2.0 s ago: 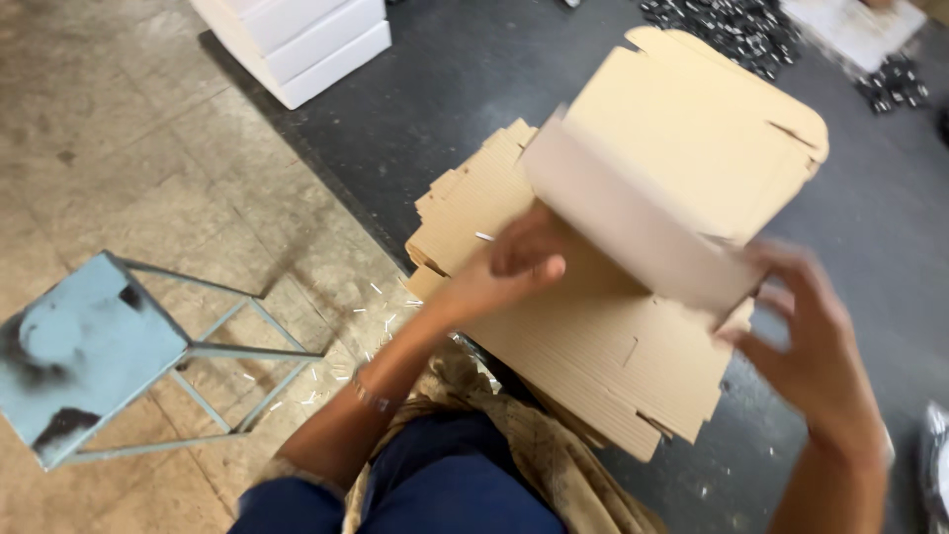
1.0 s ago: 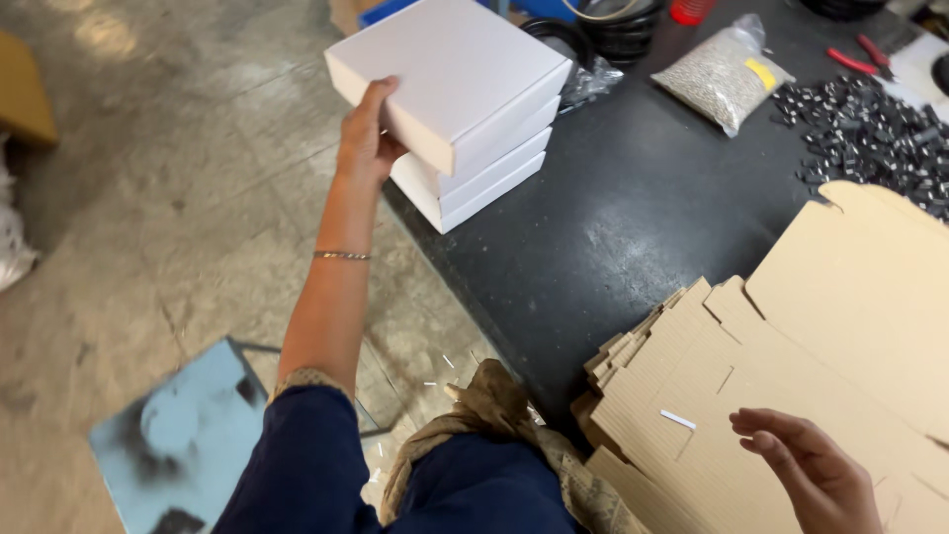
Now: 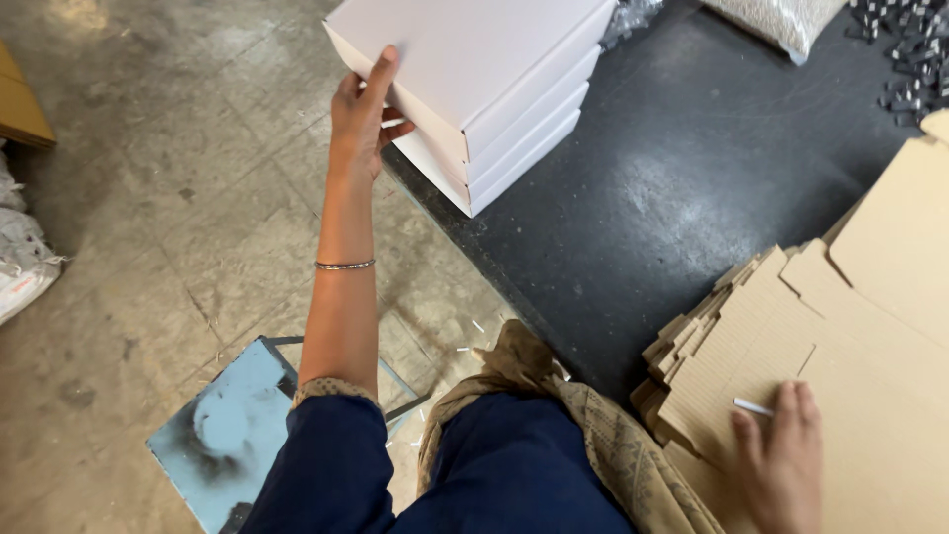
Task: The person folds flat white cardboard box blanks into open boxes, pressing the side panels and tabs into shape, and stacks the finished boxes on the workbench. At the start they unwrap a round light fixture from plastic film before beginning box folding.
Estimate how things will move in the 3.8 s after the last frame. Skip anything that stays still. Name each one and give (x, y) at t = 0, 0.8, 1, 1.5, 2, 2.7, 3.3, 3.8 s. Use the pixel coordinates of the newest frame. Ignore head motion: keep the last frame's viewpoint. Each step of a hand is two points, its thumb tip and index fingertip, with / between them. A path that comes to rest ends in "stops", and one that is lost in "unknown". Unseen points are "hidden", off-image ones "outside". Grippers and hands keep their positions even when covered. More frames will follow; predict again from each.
white cardboard box: (467, 52) (624, 152) stops
white folding cardboard box: (867, 386) (867, 386) (867, 386) (903, 500) outside (926, 481) (897, 465) (856, 429)
right hand: (741, 411)/(791, 378) (685, 420)/(759, 394) (612, 491)/(639, 429) outside outside outside (816, 527)/(855, 492) outside

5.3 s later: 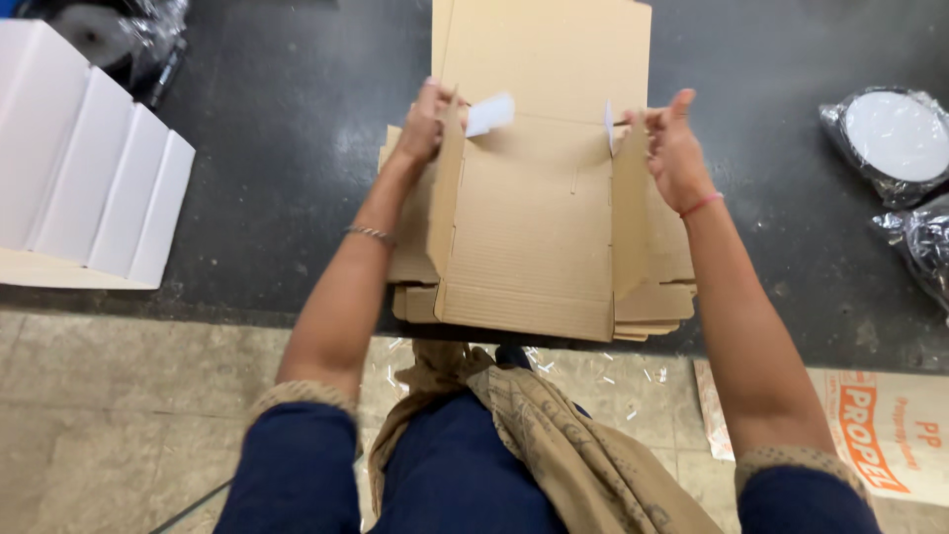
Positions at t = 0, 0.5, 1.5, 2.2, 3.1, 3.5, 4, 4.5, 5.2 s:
white folding cardboard box: (534, 215) (538, 211) (543, 200) (543, 213) (558, 219) (559, 218) (594, 181) (594, 182) (526, 180)
left hand: (437, 70)/(461, 103) (490, 336)/(481, 296) (433, 106)/(439, 119) (433, 111)/(451, 120) (488, 173)/(453, 149) (464, 180)/(447, 147) (528, 267)/(510, 236) (547, 253)/(530, 232) (486, 201)/(498, 167)
right hand: (692, 85)/(640, 118) (574, 350)/(580, 326) (583, 301)/(561, 293) (569, 301)/(555, 296) (538, 313)/(510, 298) (504, 314)/(520, 285) (577, 271)/(573, 252) (556, 262)/(574, 262) (702, 188)/(667, 146)

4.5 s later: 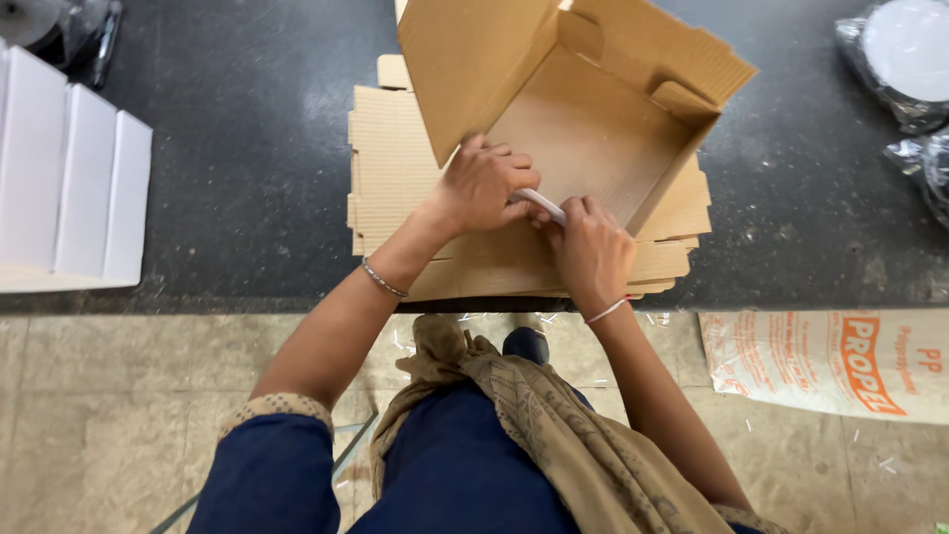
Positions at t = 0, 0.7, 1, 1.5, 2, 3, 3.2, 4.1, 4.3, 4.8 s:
white folding cardboard box: (586, 133) (509, 143) (512, 142) (503, 160) (508, 156) (512, 156) (507, 147) (512, 171) (531, 191) (511, 184)
left hand: (539, 215)/(520, 194) (469, 164)/(479, 125) (500, 219)/(514, 215) (551, 272)/(510, 231) (539, 260)/(528, 251) (523, 238)/(521, 190) (526, 230)/(533, 198) (582, 247)/(557, 244) (602, 235)/(598, 222) (548, 158)/(525, 151)
right hand: (549, 223)/(568, 222) (703, 135)/(663, 90) (637, 159)/(630, 142) (626, 222)/(617, 199) (628, 203)/(613, 204) (607, 194)/(570, 157) (604, 189)/(580, 168) (591, 231)/(592, 202) (632, 185)/(612, 141) (689, 139)/(691, 104)

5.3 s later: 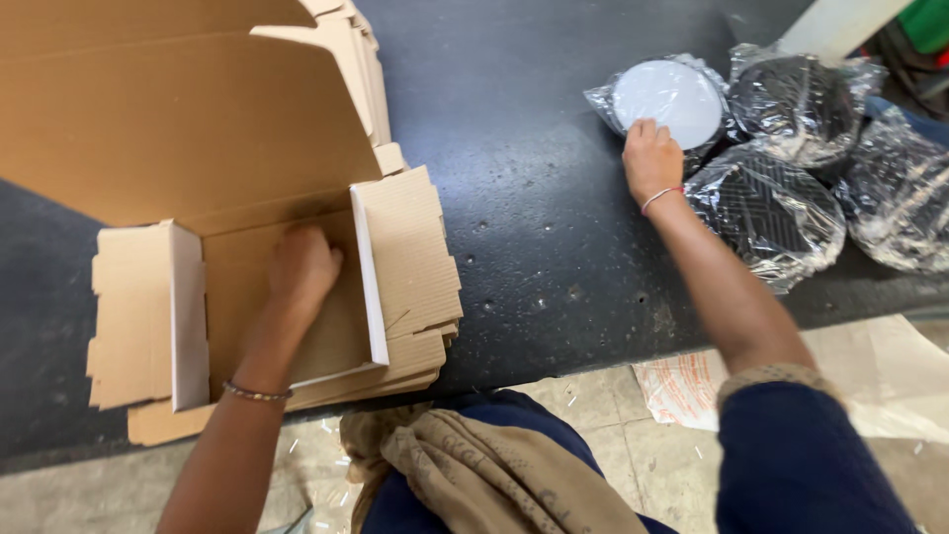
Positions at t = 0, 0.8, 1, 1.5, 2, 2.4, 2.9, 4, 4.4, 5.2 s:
white folding cardboard box: (274, 297) (301, 280) (308, 270) (285, 293) (285, 293) (298, 289) (262, 303) (276, 280) (209, 190) (210, 180)
round light fixture in plastic film: (664, 104) (629, 123) (563, 174) (307, 257) (295, 295) (295, 295) (295, 295) hidden hidden hidden
left hand: (337, 253)/(320, 253) (349, 228)/(337, 226) (362, 214)/(363, 214) (46, 369)/(16, 360) (108, 245)/(21, 203) (114, 126)/(74, 105) (118, 193)/(75, 143) (185, 359)/(123, 281) (86, 154)/(53, 142) (32, 54)/(35, 56)
right hand: (629, 139)/(637, 121) (672, 100)/(653, 106) (643, 122)/(619, 123) (346, 163)/(337, 159) (364, 157)/(363, 148) (381, 75)/(414, 78) (344, 174)/(340, 137) (386, 297)/(377, 234) (348, 111)/(336, 67) (321, 57)/(306, 23)

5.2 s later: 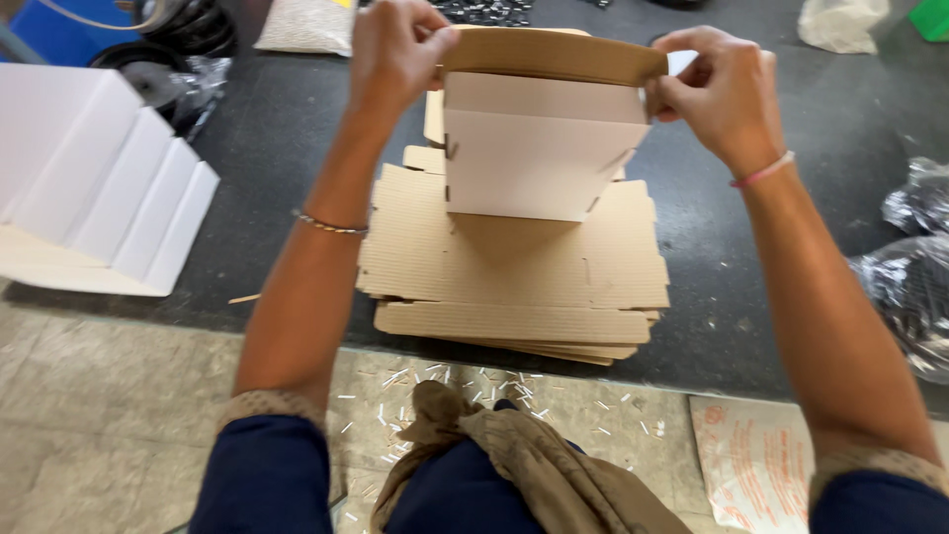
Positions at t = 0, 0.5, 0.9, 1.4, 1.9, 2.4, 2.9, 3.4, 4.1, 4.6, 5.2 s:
white folding cardboard box: (541, 141) (536, 138) (535, 143) (537, 141) (538, 143) (513, 261) (233, 146) outside (87, 69) stops
left hand: (454, 28)/(450, 30) (455, 40)/(453, 37) (460, 105)/(457, 84) (477, 146)/(439, 125) (439, 218)/(445, 211) (487, 313)/(472, 297) (160, 247)/(145, 236) outside unknown
right hand: (660, 75)/(658, 50) (660, 92)/(656, 65) (632, 143)/(643, 107) (621, 151)/(619, 152) (621, 171)/(653, 78) (582, 330)/(595, 283) (552, 244)/(558, 230) (452, 281)/(453, 266) (455, 218)/(453, 207) (590, 342)/(606, 354) (658, 291)/(690, 277)

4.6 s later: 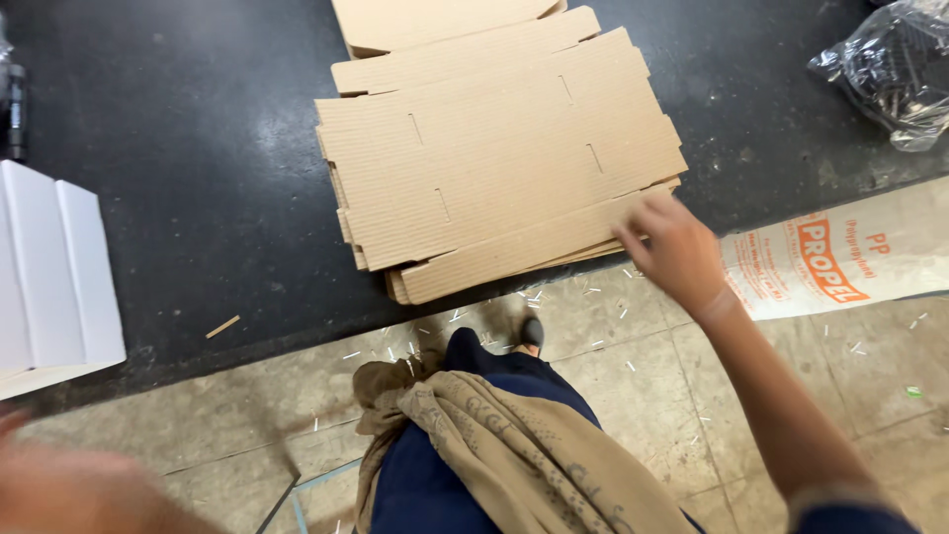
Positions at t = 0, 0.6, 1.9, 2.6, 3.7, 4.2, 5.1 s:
flat cardboard box blank: (504, 156) (518, 149) (505, 142) (504, 152) (505, 168) (507, 177) (525, 160)
left hand: (8, 411)/outside (404, 232)/(339, 209) (394, 246)/(370, 228) (416, 151)/(409, 150) (449, 108)/(449, 89) (369, 24)/(402, 67) (462, 293)/(463, 245)
right hand: (618, 229)/(636, 235) (668, 150)/(692, 123) (635, 179)/(662, 127) (588, 114)/(564, 114) (506, 94)/(503, 82) outside/(553, 37) (549, 297)/(526, 262)

